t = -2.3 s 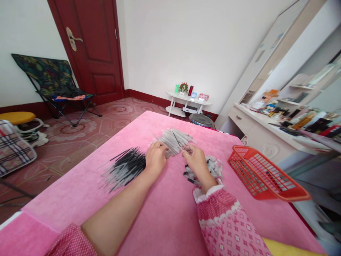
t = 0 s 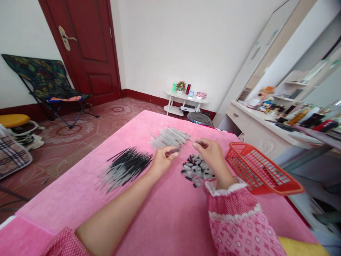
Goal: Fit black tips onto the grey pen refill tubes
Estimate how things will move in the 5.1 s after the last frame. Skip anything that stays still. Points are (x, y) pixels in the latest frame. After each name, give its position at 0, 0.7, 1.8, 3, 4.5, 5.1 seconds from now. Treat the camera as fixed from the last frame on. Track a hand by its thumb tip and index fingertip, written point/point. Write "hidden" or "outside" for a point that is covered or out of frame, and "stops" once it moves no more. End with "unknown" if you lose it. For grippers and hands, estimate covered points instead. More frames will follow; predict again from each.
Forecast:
small black pen tip: hidden (188, 155) (188, 145) (187, 150) stops
right hand: (194, 144)/(193, 146) (188, 155)/(188, 156) (189, 147)/(188, 143) (187, 149)/(188, 152) (187, 147)/(188, 154) (186, 149)/(189, 155)

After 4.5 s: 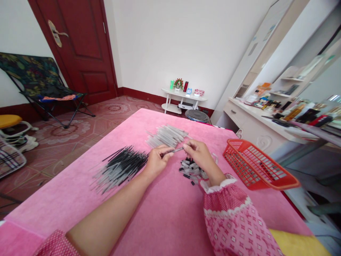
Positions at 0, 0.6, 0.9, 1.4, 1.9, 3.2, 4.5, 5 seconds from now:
translucent grey pen barrel: (173, 151) (173, 151) (173, 152) (171, 151) (157, 145) (161, 146) (167, 145) (222, 137)
small black pen tip: (183, 148) (183, 148) (184, 149) (182, 145) (148, 140) (146, 142) (163, 135) hidden
clear pen cap: hidden hidden hidden hidden (184, 154) (179, 148) (174, 158) (224, 149)
left hand: (173, 153)/(177, 151) (173, 153)/(177, 152) (174, 154)/(177, 152) (175, 155)/(175, 150) (160, 142)/(161, 141) (162, 143)/(160, 143) (173, 147)/(173, 147) (168, 146)/(173, 148)
right hand: (184, 144)/(186, 152) (183, 146)/(186, 153) (184, 145)/(187, 156) (185, 142)/(188, 155) (186, 158)/(181, 155) (177, 148)/(176, 148) (174, 158)/(173, 156) (224, 144)/(221, 142)

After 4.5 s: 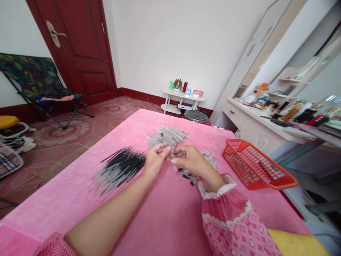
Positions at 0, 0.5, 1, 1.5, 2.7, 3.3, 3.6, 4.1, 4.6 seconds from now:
translucent grey pen barrel: (167, 146) (221, 137) hidden hidden hidden hidden hidden hidden hidden
translucent grey pen barrel: hidden hidden hidden hidden hidden hidden (154, 146) (162, 142) (166, 145)
thin black ink refill: hidden hidden hidden hidden (145, 168) (147, 178) (147, 181) (196, 140) (190, 143)
clear pen cap: (173, 158) (223, 149) hidden hidden hidden hidden hidden hidden hidden
left hand: (172, 148)/(173, 147) (167, 147)/(172, 148) (167, 146)/(173, 150) (161, 143)/(167, 148) (152, 154)/(160, 152) (153, 154)/(158, 152) (154, 152)/(157, 151) (165, 144)/(168, 142) (170, 148)/(174, 145)
right hand: (173, 159)/(173, 156) (223, 144)/(220, 142) (241, 150)/(241, 150) (168, 167)/(166, 167) (152, 175)/(143, 173) (144, 182)/(144, 184) (147, 183)/(145, 185) (202, 140)/(204, 140) (197, 142)/(197, 141)

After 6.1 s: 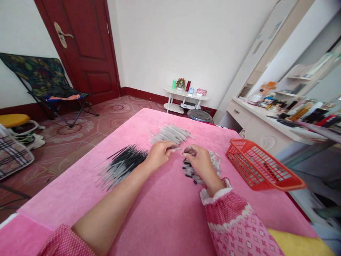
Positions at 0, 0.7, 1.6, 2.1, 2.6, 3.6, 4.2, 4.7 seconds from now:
translucent grey pen barrel: (173, 149) (174, 150) (176, 151) (175, 151) (175, 152) (175, 152) (168, 145) (161, 141)
small black pen tip: (184, 153) (183, 150) (184, 152) (183, 151) (184, 153) (184, 154) (161, 133) (151, 138)
clear pen cap: hidden hidden hidden hidden hidden hidden (189, 161) (186, 148)
left hand: (174, 151)/(179, 149) (175, 152)/(180, 149) (175, 154)/(180, 152) (176, 153)/(180, 151) (176, 154)/(181, 153) (177, 154)/(182, 153) (170, 139)/(168, 138) (161, 138)/(162, 138)
right hand: (185, 154)/(184, 153) (185, 151)/(184, 149) (185, 150)/(184, 158) (184, 150)/(184, 156) (186, 149)/(185, 159) (187, 150)/(187, 161) (193, 166)/(186, 164) (187, 149)/(188, 147)

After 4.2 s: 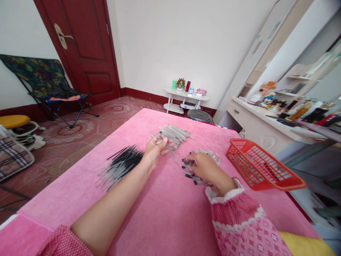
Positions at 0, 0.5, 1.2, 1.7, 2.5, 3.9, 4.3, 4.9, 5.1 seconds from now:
translucent grey pen barrel: (168, 146) (161, 141) (168, 145) (170, 146) (172, 150) (256, 159) (254, 155) (255, 158) hidden
small black pen tip: (161, 133) (151, 138) (153, 143) (154, 141) (162, 143) hidden hidden hidden hidden
clear pen cap: (189, 161) (186, 148) (184, 150) (185, 151) (182, 156) hidden hidden hidden hidden
left hand: (169, 139)/(167, 138) (161, 138)/(162, 138) (164, 140)/(164, 141) (168, 142)/(164, 142) (174, 147)/(172, 146) (174, 148)/(180, 155) (175, 149)/(181, 155) (178, 151)/(180, 157) (178, 151)/(181, 157)
right hand: (193, 166)/(186, 164) (187, 149)/(188, 147) (186, 153)/(182, 150) (187, 153)/(185, 152) (181, 159)/(180, 159) (247, 164)/(250, 163) (251, 158)/(253, 160) (261, 166)/(262, 165) (252, 151)/(253, 151)

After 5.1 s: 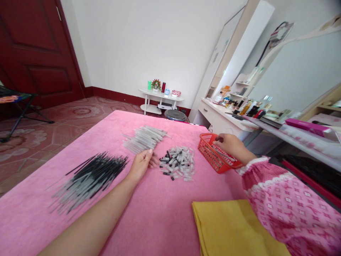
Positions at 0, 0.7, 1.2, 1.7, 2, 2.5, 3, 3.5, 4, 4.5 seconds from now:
left hand: (154, 150)/(157, 156) (152, 150)/(156, 156) (153, 151)/(156, 158) (154, 151)/(157, 158) (153, 151)/(156, 158) (153, 149)/(156, 157) (151, 148)/(155, 154) (136, 141)/(141, 142) (99, 182)/(110, 162) (104, 183)/(112, 161)
right hand: (215, 142)/(216, 142) (155, 159)/(153, 160) (153, 162)/(150, 164) (151, 165)/(148, 166) (151, 165)/(147, 166) (151, 164)/(147, 165) (151, 164)/(147, 164) (145, 164)/(142, 165) (127, 188)/(120, 185) (139, 159)/(141, 158)

